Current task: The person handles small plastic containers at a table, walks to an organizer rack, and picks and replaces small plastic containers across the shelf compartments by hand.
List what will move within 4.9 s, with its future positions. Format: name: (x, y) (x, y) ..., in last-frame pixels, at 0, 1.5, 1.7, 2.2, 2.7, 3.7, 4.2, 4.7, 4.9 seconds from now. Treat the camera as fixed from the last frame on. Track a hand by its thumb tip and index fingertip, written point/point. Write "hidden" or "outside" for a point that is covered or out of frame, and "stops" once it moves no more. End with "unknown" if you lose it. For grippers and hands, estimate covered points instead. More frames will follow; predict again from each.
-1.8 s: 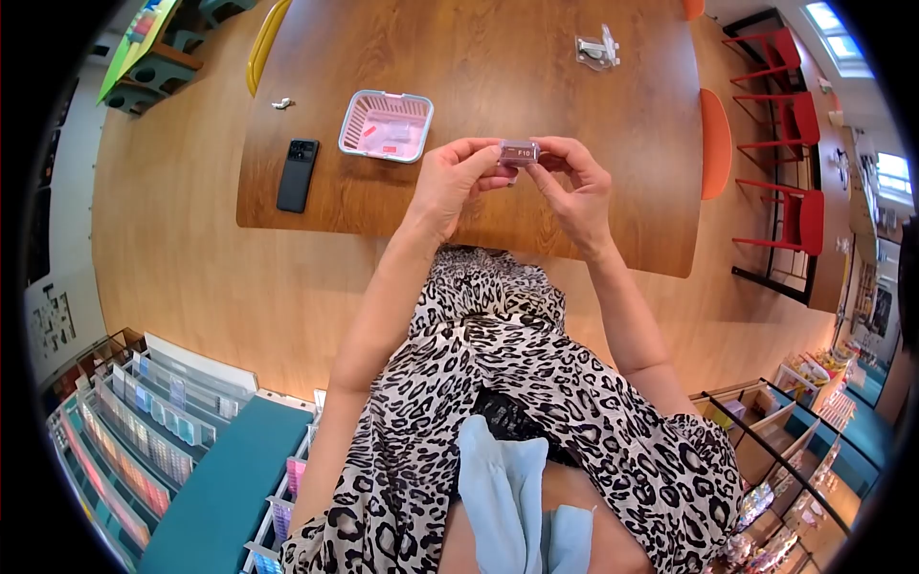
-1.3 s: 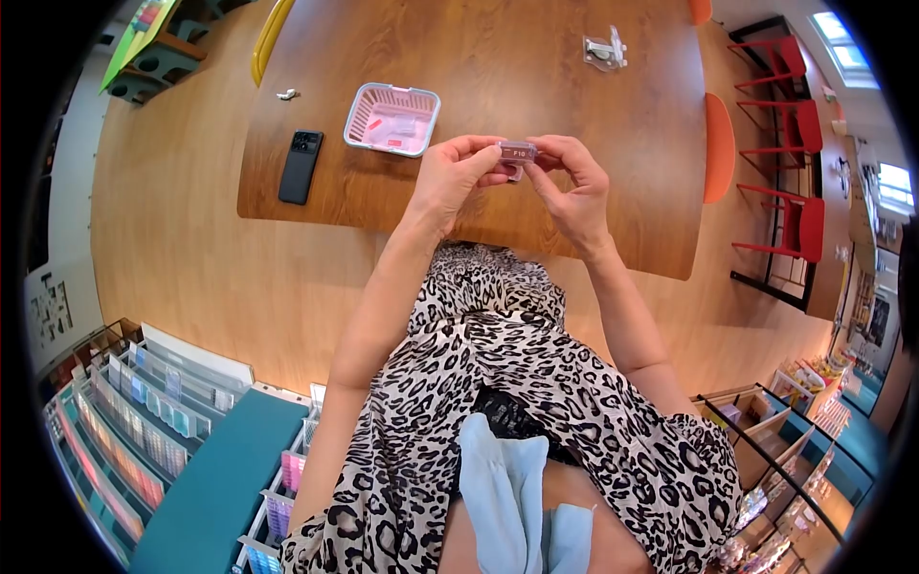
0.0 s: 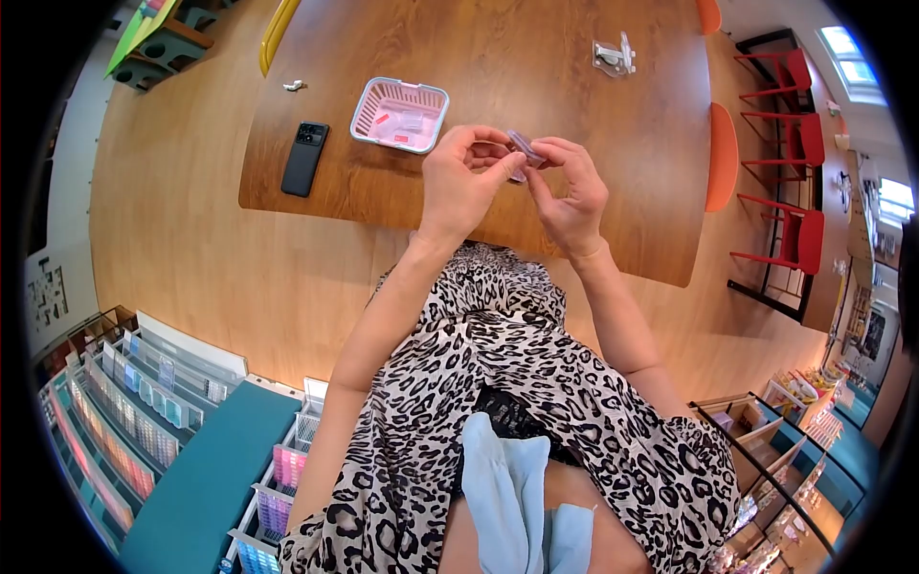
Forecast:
left hand: (517, 156)/(505, 136) (508, 144)/(499, 134) (510, 145)/(501, 135) (506, 144)/(497, 135) (503, 140)/(495, 134) (496, 143)/(489, 133) stops
right hand: (527, 166)/(539, 146) (530, 155)/(534, 134) (529, 156)/(534, 135) (526, 154)/(530, 134) (523, 154)/(526, 134) stops

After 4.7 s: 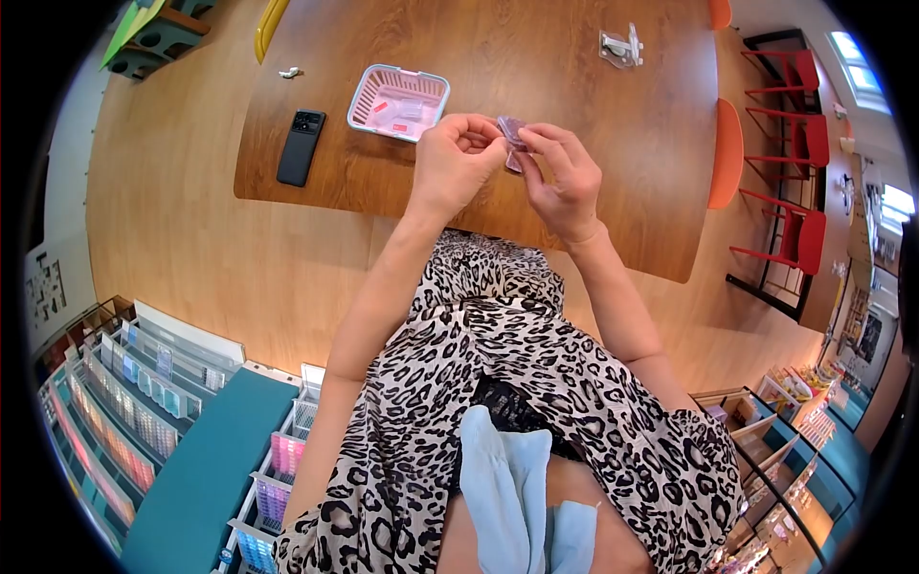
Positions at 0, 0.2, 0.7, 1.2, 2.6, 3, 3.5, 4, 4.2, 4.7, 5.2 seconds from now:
small clear container of brown beads (F10): (511, 132) (512, 133) (512, 136) (511, 139) (511, 152) (459, 161) (474, 170) (473, 180) (460, 195) (278, 258) (197, 313)
small clear container of brown beads (F10): (513, 162) (513, 162) (513, 162) (513, 162) (513, 162) (513, 162) (496, 150) (474, 165) (458, 181) (239, 274) (171, 328)
left hand: (502, 140)/(497, 135) (502, 142)/(497, 141) (502, 147)/(497, 149) (500, 148)/(496, 152) (504, 166)/(499, 141) (457, 174)/(454, 159) (466, 178)/(463, 146) (463, 188)/(455, 161) (440, 181)/(449, 170) (242, 246)/(286, 230) (190, 301)/(195, 292)
right hand: (521, 152)/(526, 134) (523, 152)/(524, 134) (522, 155)/(524, 137) (523, 156)/(524, 141) (523, 167)/(526, 142) (523, 179)/(535, 146) (507, 158)/(498, 142) (476, 191)/(474, 156) (466, 202)/(457, 170) (288, 264)/(263, 242) (193, 321)/(177, 315)

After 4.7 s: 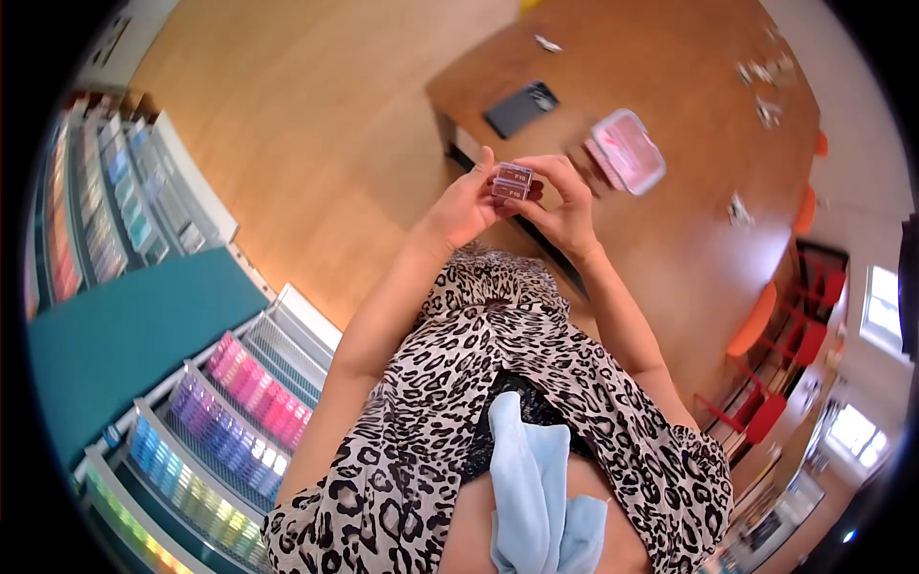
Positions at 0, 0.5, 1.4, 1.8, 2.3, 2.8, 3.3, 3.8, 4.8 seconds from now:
small clear container of brown beads (F10): (510, 188) (305, 159) (137, 114) (112, 115) hidden hidden hidden hidden hidden
small clear container of brown beads (F10): (514, 174) (296, 149) (133, 114) (110, 114) hidden hidden hidden hidden hidden
left hand: (479, 145)/(529, 171) (290, 141)/(306, 136) (138, 121)/(143, 110) (117, 122)/(120, 113) unknown
right hand: (514, 200)/(520, 164) (294, 163)/(278, 141) (125, 116)/(118, 114) (100, 114)/(94, 118) unknown

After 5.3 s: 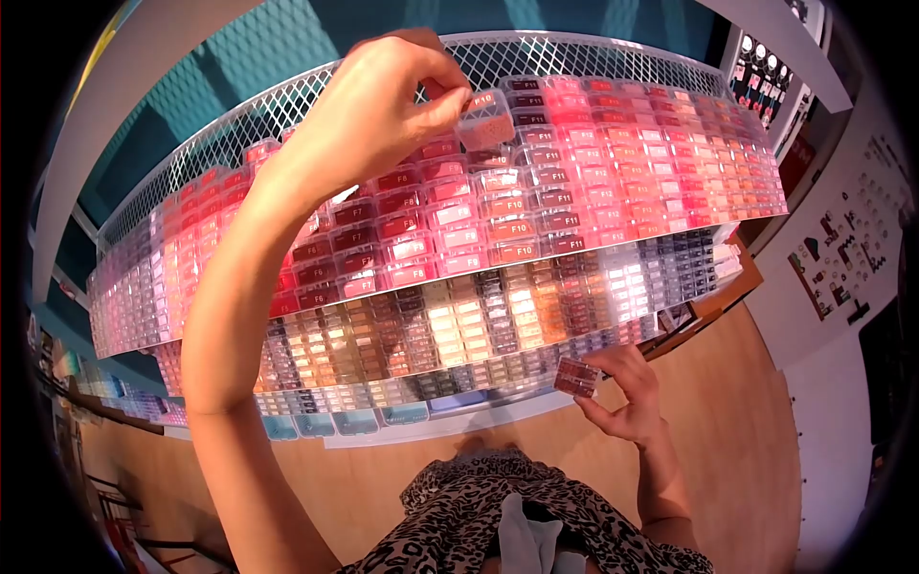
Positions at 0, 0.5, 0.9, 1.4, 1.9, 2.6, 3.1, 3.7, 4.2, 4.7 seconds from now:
small clear container of brown beads (F10): (576, 385) (573, 384) (563, 381) (576, 353) (519, 150) (487, 139) stops
small clear container of brown beads (F10): (579, 372) (577, 370) (568, 366) (583, 331) (524, 123) (484, 121) stops
small clear container of reddish-brown beads (F10): (485, 122) (497, 95) (475, 104) (460, 96) (418, 85) (421, 76) (474, 84) (478, 105) hidden hidden
small clear container of dark maroon beads (F11): (521, 85) (521, 85) (521, 85) (521, 85) (521, 85) (521, 85) (521, 85) (521, 85) (525, 81) (555, 88)
left hand: (462, 95)/(456, 90) (465, 92)/(475, 76) (429, 116)/(445, 108) (426, 100)/(419, 102) (390, 86)/(389, 75) (400, 75)/(402, 61) (458, 73)/(449, 74) (469, 94)/(458, 91) (512, 80)/(505, 66) (515, 105)/(537, 83)
right hand: (581, 394)/(590, 360) (578, 395)/(590, 361) (571, 393)/(582, 358) (590, 362)/(606, 313) (540, 168)/(530, 100) (488, 150)/(480, 102) (586, 164)/(585, 138) (629, 224)/(630, 205) (628, 238)/(625, 224) (622, 208)/(626, 178)

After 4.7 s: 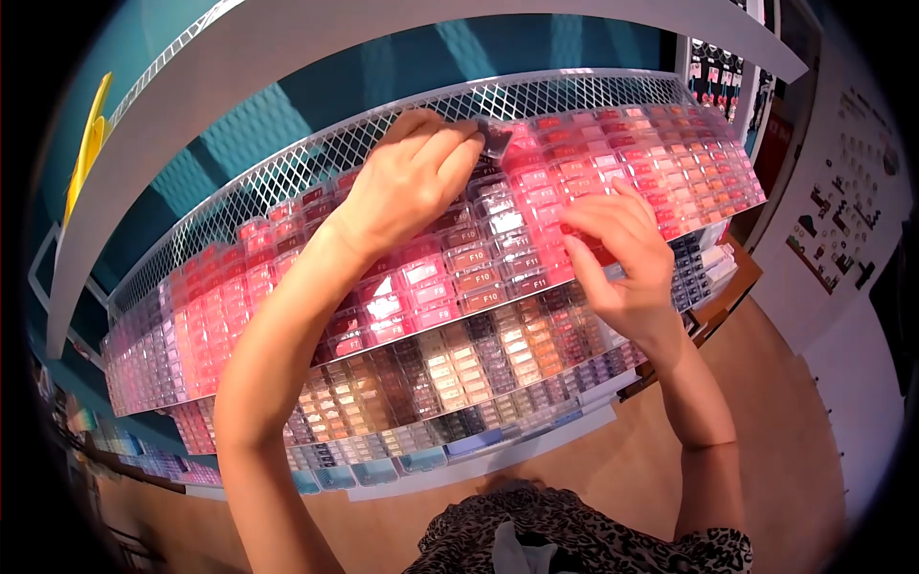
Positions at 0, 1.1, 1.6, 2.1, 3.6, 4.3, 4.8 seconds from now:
small clear container of dark maroon beads (F11): (492, 141) (450, 258) (388, 290) (386, 286) (403, 294) stops
small clear container of bright pink beads: (518, 132) (518, 132) hidden hidden (502, 122) (495, 115) (489, 136)
left hand: (463, 162)/(476, 140) (442, 298)/(435, 229) (392, 326)/(364, 260) (391, 320)/(360, 259) (406, 327)/(377, 265) stops
right hand: (574, 242)/(571, 213) (558, 151)/(548, 135) (493, 162)/(479, 138) (491, 182)/(472, 167) (525, 129)/(514, 108) (526, 122)/(508, 105) (550, 118)/(535, 103)

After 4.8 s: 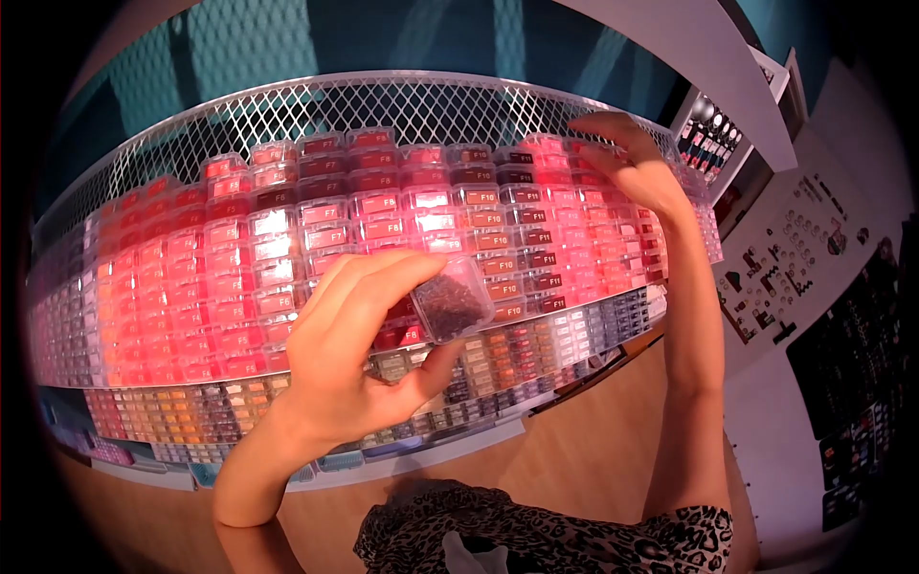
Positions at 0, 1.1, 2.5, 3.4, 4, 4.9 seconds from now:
small clear container of red beads: (582, 146) (567, 142) (565, 163) (612, 177) (582, 127) (573, 148)
right hand: (588, 145)/(577, 125) (570, 129)/(557, 126) (574, 189)/(583, 169) (619, 193)/(621, 166) (597, 128)/(587, 120) (614, 159)/(615, 138)

